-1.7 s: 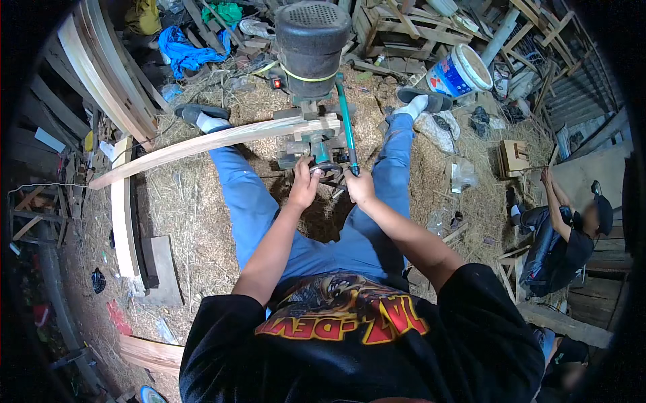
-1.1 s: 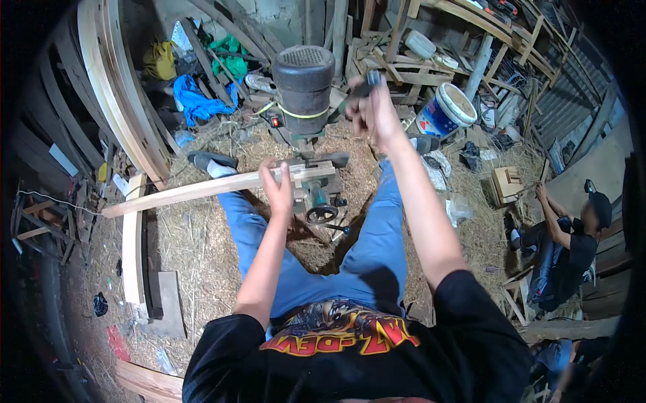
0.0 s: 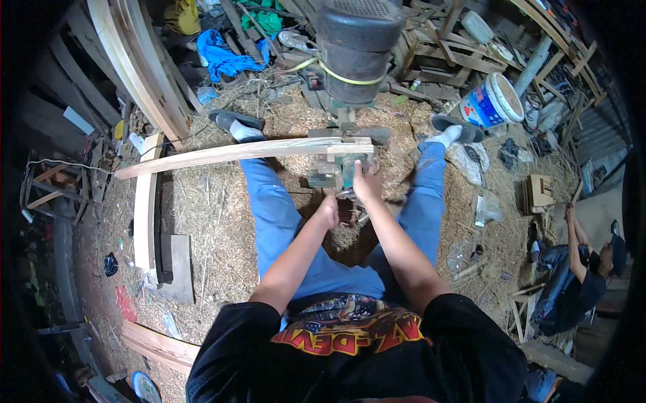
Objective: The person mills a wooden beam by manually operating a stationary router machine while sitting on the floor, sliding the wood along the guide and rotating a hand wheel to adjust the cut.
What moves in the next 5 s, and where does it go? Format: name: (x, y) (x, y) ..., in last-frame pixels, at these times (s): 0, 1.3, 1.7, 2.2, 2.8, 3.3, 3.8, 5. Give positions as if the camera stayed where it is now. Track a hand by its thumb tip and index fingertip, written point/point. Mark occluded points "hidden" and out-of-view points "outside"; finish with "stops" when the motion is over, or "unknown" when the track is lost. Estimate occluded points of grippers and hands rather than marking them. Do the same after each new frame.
curved wooden beam with mortise slot: (238, 152) (238, 152) (238, 152) (238, 152) (251, 146) (244, 149) (241, 149) (214, 161)
left hand: (332, 186)/(353, 195) (346, 193)/(341, 195) (352, 180)/(350, 182) (329, 187)/(336, 188) (317, 153)/(301, 136) (303, 152)/(304, 137) (288, 157)/(289, 143) (264, 163)/(267, 150)
right hand: (356, 162)/(375, 160) (397, 179)/(397, 177) (389, 176)/(388, 176) (384, 176)/(383, 175) (370, 155)/(376, 146) (370, 148)/(375, 145) (363, 154)/(360, 149) (332, 155)/(334, 143)

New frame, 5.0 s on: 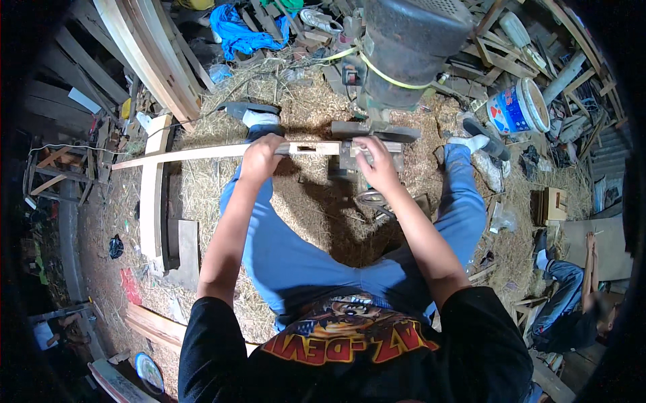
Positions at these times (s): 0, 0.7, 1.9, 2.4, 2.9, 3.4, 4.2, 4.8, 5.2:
curved wooden beam with mortise slot: (224, 151) (246, 173) (263, 177) (260, 175) (258, 173) (252, 176) (256, 173) stops
left hand: (280, 156)/(284, 142) (308, 182)/(313, 151) (312, 173)/(312, 155) stops
right hand: (356, 153)/(358, 140) (362, 164)/(361, 153) (396, 175)/(393, 157) stops

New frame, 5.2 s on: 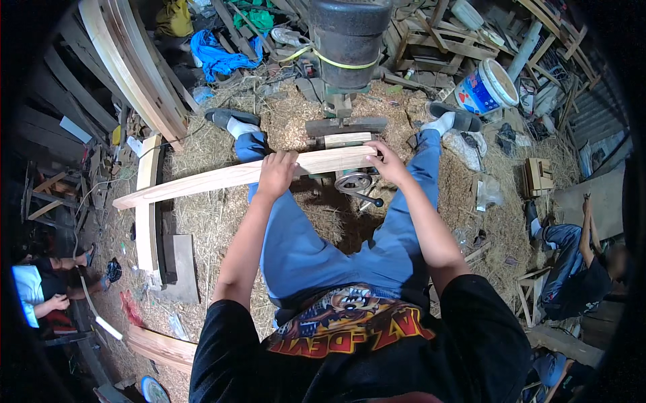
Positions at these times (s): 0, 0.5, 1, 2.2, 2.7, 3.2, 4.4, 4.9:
curved wooden beam with mortise slot: (242, 173) (243, 171) (242, 174) (246, 171) (245, 173) (245, 178) (257, 169) (256, 175)
thin wooden stick: (366, 199) (366, 199) (366, 199) (366, 199) (366, 199) (366, 199) (367, 196) (377, 187)
left hand: (293, 165)/(294, 154) (294, 163)/(295, 153) (291, 163)/(292, 153) (304, 180)/(307, 153) (299, 178)/(303, 161) (299, 181)/(304, 164) (314, 173)/(303, 160) (307, 180)/(302, 168)
right hand: (365, 158)/(365, 145) (365, 154)/(365, 142) (366, 154)/(366, 143) (365, 146)/(365, 145) (367, 152)/(368, 165) (368, 157)/(369, 168) (371, 202)/(369, 199) (376, 194)/(378, 192)

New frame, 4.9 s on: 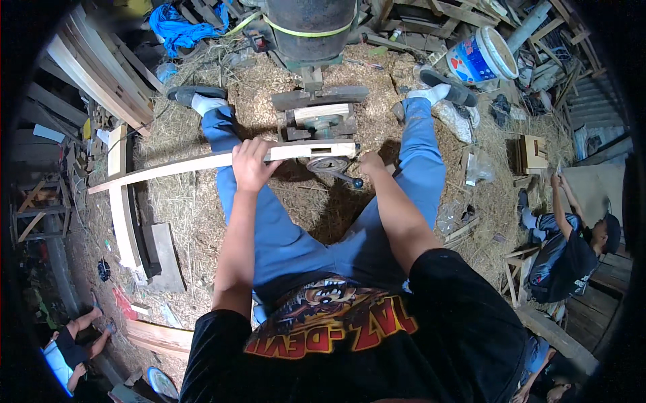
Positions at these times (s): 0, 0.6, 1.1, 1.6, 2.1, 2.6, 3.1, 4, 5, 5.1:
curved wooden beam with mortise slot: (220, 160) (212, 161) stops
thin wooden stick: (360, 157) (380, 159) (349, 166) (335, 158) (334, 153) (335, 156) (339, 156) (334, 162) (343, 172) (336, 179)
right hand: (359, 165)/(362, 162) (388, 164)/(387, 163) (350, 172)/(354, 169) (327, 164)/(331, 156) (326, 159)/(330, 151) (329, 159)/(333, 153) (335, 159)/(340, 155) (333, 164)/(339, 163) (338, 176)/(339, 170) (333, 182)/(333, 176)

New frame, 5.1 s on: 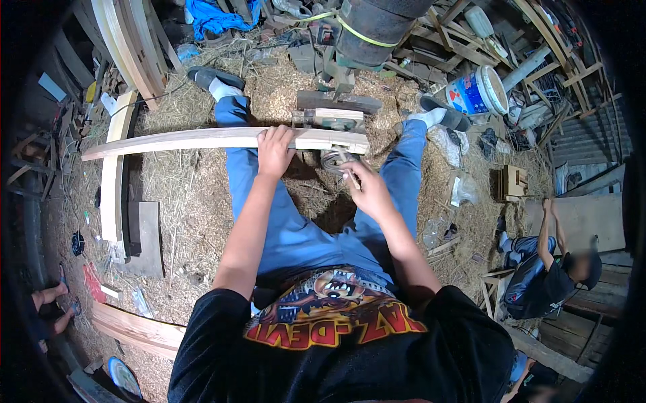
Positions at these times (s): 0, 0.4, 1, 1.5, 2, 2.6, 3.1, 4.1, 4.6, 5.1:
thin wooden stick: (349, 172) (358, 168) (354, 168) (357, 135) (352, 138) (353, 147) (358, 156) (349, 176) (334, 158) (317, 169)
left hand: (290, 150)/(293, 135) (291, 150)/(293, 135) (292, 148)/(294, 133) (296, 138)/(295, 123) (296, 141)/(295, 126) (292, 144)/(296, 127) (291, 142)/(294, 126) (291, 142)/(295, 126) (290, 142)/(295, 126) (292, 136)/(291, 114)
right hand: (348, 174)/(348, 168) (351, 172)/(351, 167) (350, 167)/(350, 162) (361, 133)/(357, 135) (352, 137)/(349, 139) (354, 147)/(354, 148) (363, 157)/(358, 160) (344, 181)/(344, 176) (342, 163)/(344, 154) (319, 139)/(325, 122)

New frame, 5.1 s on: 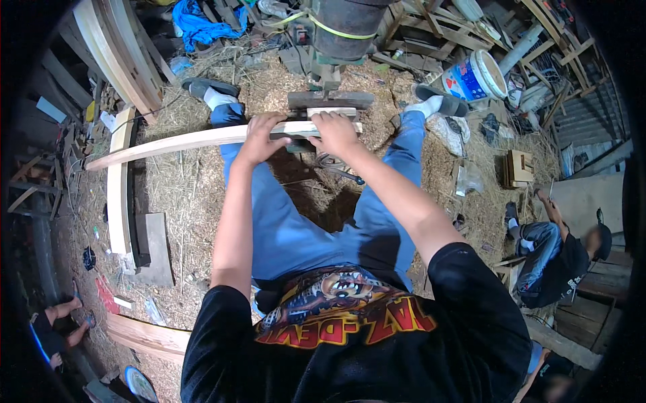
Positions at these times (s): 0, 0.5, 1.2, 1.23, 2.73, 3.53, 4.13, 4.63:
curved wooden beam with mortise slot: (222, 135) (217, 136) (214, 137) (212, 137) (151, 99) outside hidden outside
thin wooden stick: (314, 170) (298, 183) (298, 183) (298, 183) hidden hidden hidden hidden
left hand: (286, 139)/(283, 118) (253, 133)/(232, 123) (191, 143)/(187, 146) (188, 142)/(186, 147) (152, 111)/(169, 87) outside unknown
right hand: (313, 140)/(318, 122) (316, 139)/(320, 121) (254, 142)/(257, 127) (253, 142)/(255, 128) (332, 162)/(344, 137) (383, 111)/(380, 95) (468, 93)/(465, 71) (595, 79)/(548, 24)

